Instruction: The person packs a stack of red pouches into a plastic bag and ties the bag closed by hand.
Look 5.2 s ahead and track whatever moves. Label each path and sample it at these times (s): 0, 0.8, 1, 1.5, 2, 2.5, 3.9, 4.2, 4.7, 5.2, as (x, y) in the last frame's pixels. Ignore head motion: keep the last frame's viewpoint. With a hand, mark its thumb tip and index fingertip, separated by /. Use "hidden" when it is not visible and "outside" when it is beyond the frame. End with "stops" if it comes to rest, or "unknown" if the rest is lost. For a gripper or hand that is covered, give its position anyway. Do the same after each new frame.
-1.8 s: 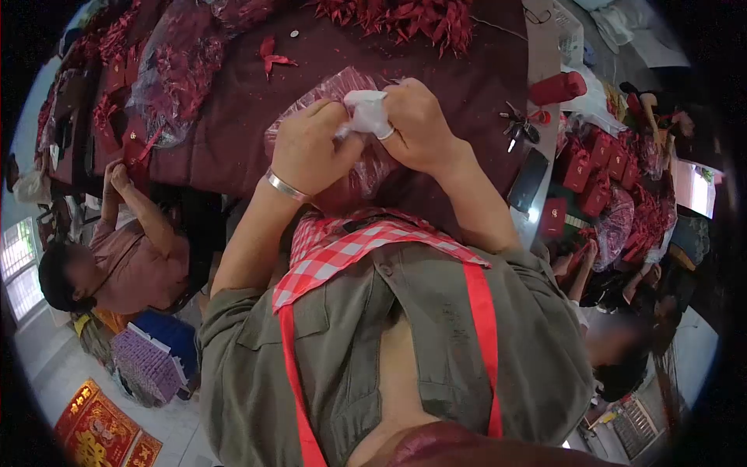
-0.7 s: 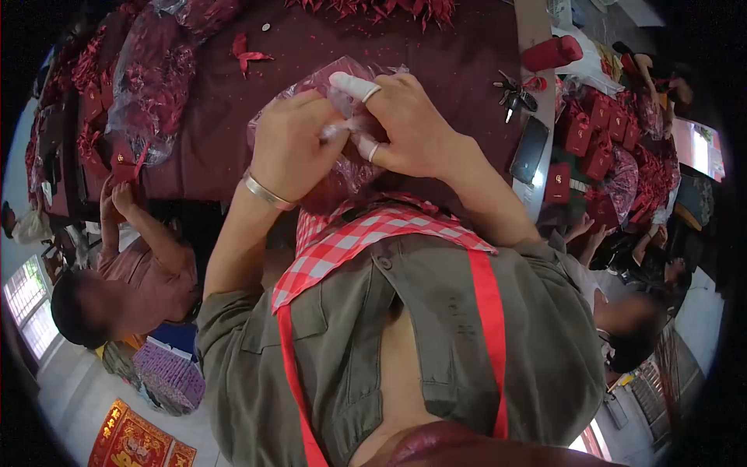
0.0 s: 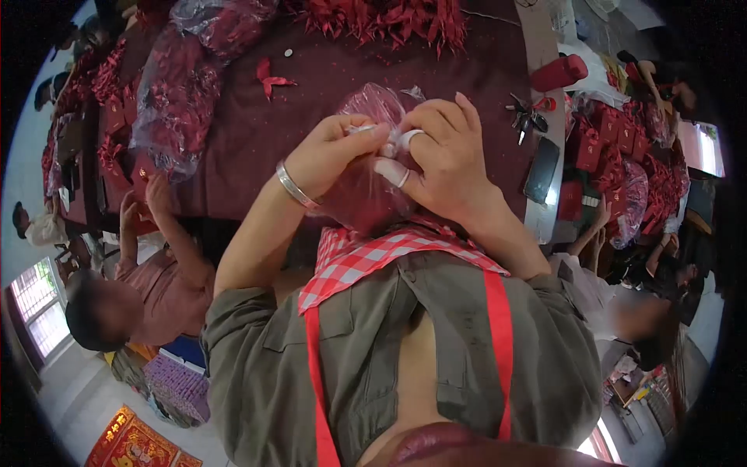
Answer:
clear plastic bag of red pouches: (369, 158) (390, 175) (389, 169) (395, 148) (397, 119) (402, 101) (381, 96) (385, 91) (320, 107) (368, 177)
left hand: (383, 130)/(388, 143) (402, 118)/(410, 139) (397, 113)/(403, 135) (386, 174)/(374, 170) (379, 87)/(365, 84) (387, 66)/(375, 66) (346, 116)/(327, 121) (347, 103)/(329, 103) (333, 49)/(323, 57) (335, 141)/(333, 153)
right hand: (390, 165)/(408, 150) (422, 177)/(447, 158) (418, 189)/(446, 149) (436, 210)/(454, 212) (461, 123)/(475, 126) (456, 71)/(452, 73) (457, 144)/(474, 134) (454, 138)/(472, 130) (399, 149)/(414, 139) (378, 156)/(382, 139)

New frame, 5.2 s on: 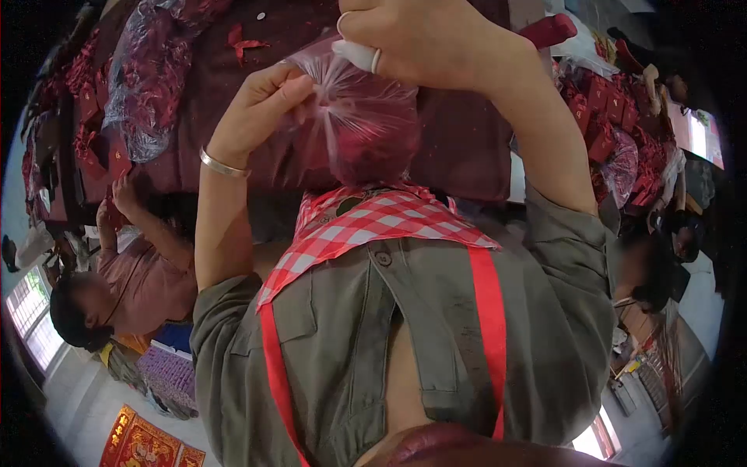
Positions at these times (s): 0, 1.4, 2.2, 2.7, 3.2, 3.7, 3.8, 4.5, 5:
clear plastic bag of red pouches: (354, 111) (344, 94) (331, 99) (335, 100) (337, 107) (257, 150) (256, 143) (269, 118) (268, 121)
left hand: (316, 78)/(314, 93) (321, 86)/(310, 92) (321, 76)/(319, 96) (304, 77)/(287, 81) (311, 114)/(299, 102) (189, 175)/(211, 159) (187, 171)/(214, 153) (223, 111)/(222, 104) (203, 120)/(216, 107)
right hand: (365, 83)/(370, 61) (371, 81)/(380, 60) (345, 103)/(350, 91) (359, 101)/(359, 91) (398, 108)/(402, 108) (306, 133)/(309, 108) (309, 129)/(314, 99) (207, 85)/(191, 62) (209, 129)/(197, 109)

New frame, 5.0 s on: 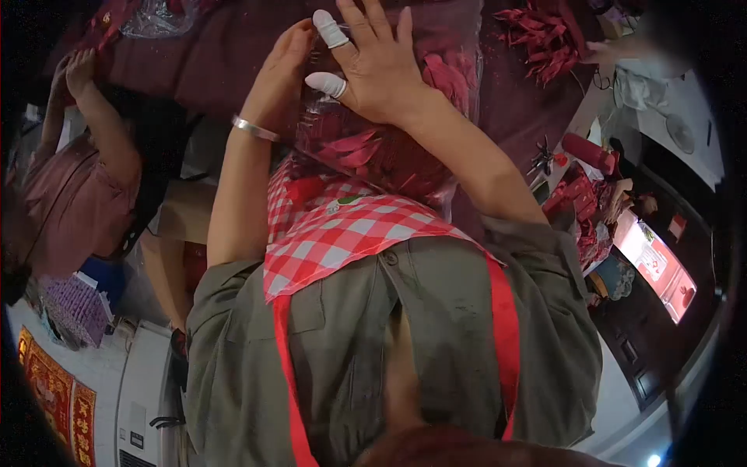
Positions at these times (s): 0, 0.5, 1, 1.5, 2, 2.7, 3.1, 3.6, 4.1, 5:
clear plastic bag of red pouches: (391, 103) (389, 100) (423, 102) (418, 110) (382, 121) (385, 124) (420, 144) (418, 118) (409, 100) (449, 110)
left hand: (295, 35)/(310, 25) (270, 49)/(287, 61) (310, 50)/(335, 30) (314, 50)/(324, 27) (309, 71)/(316, 50) (317, 68)/(318, 42) (401, 63)/(389, 17) (435, 106)/(442, 62) (311, 48)/(313, 70) (347, 51)/(364, 16)
right hand: (315, 59)/(314, 21) (503, 83)/(489, 85) (494, 128)/(476, 113) (542, 118)/(559, 90) (355, 68)/(353, 11) (305, 50)/outside (506, 38)/outside (467, 105)/(483, 72) (515, 99)/(507, 100) (542, 162)/(539, 123)

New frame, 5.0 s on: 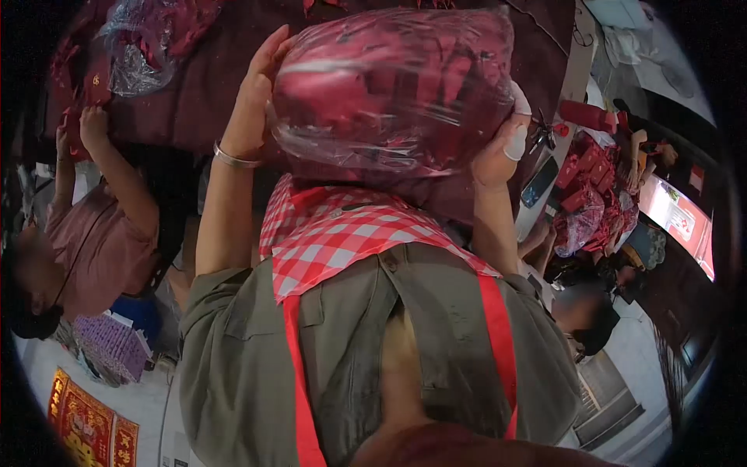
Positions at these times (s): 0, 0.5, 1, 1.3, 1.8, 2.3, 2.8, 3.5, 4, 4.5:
clear plastic bag of red pouches: (391, 93) (412, 105) (406, 103) (404, 102) (400, 84) (385, 120) (390, 118) (402, 145) (397, 132) (388, 107)
left hand: (271, 70)/(289, 34) (345, 48)/(333, 8) (404, 63)/(408, 27) (277, 30)/(294, 12) (292, 65)/(304, 63) (287, 53)/(286, 68) (358, 116)/(347, 61) (352, 162)/(362, 120) (276, 120)/(281, 104) (304, 109)/(298, 89)
right hand: (512, 121)/(500, 82) (544, 104)/(542, 88) (441, 68)/(441, 53) (528, 82)/(520, 65) (470, 92)/(452, 80) (466, 106)/(464, 106) (428, 91)/(444, 51) (390, 73)/(379, 32) (485, 87)/(462, 76) (473, 116)/(462, 109)

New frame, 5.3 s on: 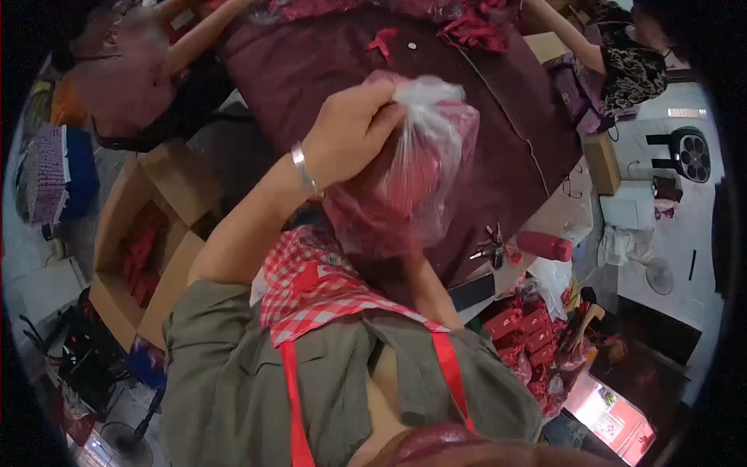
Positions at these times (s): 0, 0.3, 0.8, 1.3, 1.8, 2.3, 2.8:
clear plastic bag of red pouches: (399, 166) (423, 283) (331, 293) (214, 374) (180, 444) (204, 466) (175, 445)
left hand: (397, 113)/(396, 103) (423, 228)/(413, 204) (307, 276)/(301, 255) (197, 395)/(192, 388) (187, 450)/(182, 448) outside (182, 461)/(181, 461)
right hand: (391, 197)/(376, 183) (380, 220)/(361, 208) (329, 245)/(309, 239) (267, 316)/(255, 321) (246, 352)/(243, 345) (227, 338)/(228, 330) (183, 355)/(182, 348)

